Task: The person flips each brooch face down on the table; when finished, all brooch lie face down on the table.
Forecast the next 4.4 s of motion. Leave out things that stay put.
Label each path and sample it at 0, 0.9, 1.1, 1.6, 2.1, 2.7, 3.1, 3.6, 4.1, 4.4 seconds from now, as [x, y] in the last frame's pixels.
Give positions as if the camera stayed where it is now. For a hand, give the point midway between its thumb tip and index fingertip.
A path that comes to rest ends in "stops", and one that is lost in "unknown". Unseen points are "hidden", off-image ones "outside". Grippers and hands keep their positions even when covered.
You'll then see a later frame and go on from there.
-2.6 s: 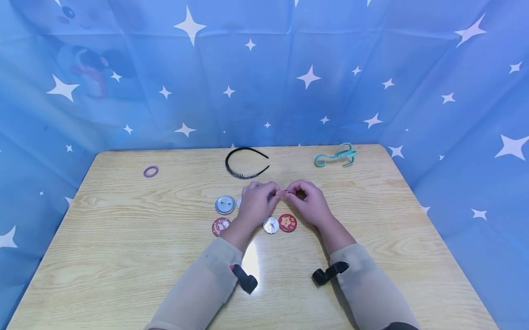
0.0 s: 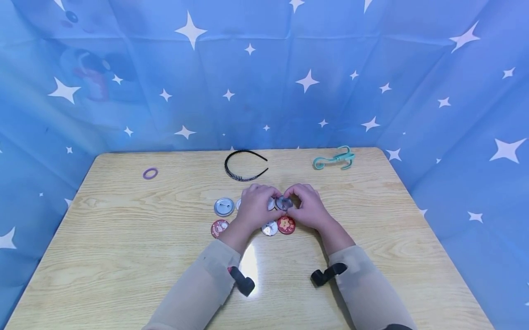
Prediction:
left hand: [290, 205] [290, 202] [288, 206] [274, 219] [236, 220] [226, 230] stops
right hand: [293, 204] [298, 196] [298, 195] [280, 202] [242, 226] [233, 229] stops

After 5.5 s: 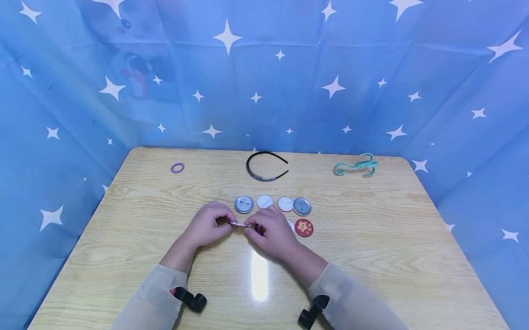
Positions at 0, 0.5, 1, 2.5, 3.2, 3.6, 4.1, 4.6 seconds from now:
left hand: [241, 225] [244, 228] [245, 228] [256, 229] [264, 227] [264, 229] stops
right hand: [251, 229] [252, 229] [254, 231] [275, 226] [277, 226] [275, 228] stops

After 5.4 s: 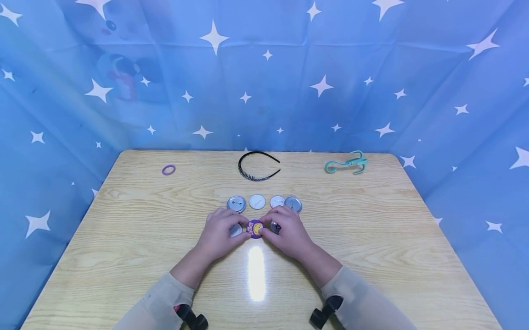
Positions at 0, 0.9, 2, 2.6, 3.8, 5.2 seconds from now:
right hand: [266, 228] [266, 227] [268, 227] [267, 228] [270, 230] [284, 216]

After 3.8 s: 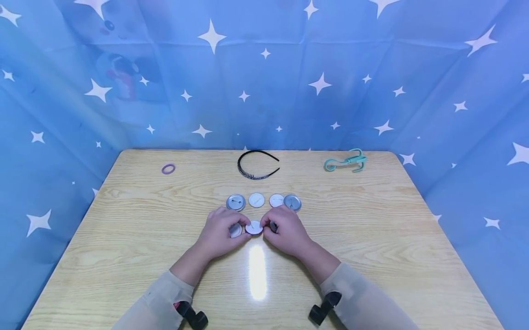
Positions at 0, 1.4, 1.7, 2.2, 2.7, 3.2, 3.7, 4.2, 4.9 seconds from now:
left hand: [256, 231] [264, 232] [273, 229] stops
right hand: [269, 228] [283, 214] [281, 216] [287, 226] [284, 226] stops

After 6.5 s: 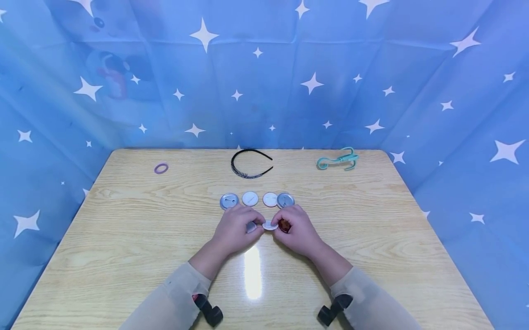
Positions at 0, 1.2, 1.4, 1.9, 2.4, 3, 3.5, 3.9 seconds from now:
left hand: [269, 226] [273, 224] [273, 224] [280, 221] [290, 222] stops
right hand: [280, 228] [284, 216] [285, 215] [292, 217] [295, 221] [295, 222] [296, 218] [296, 217]

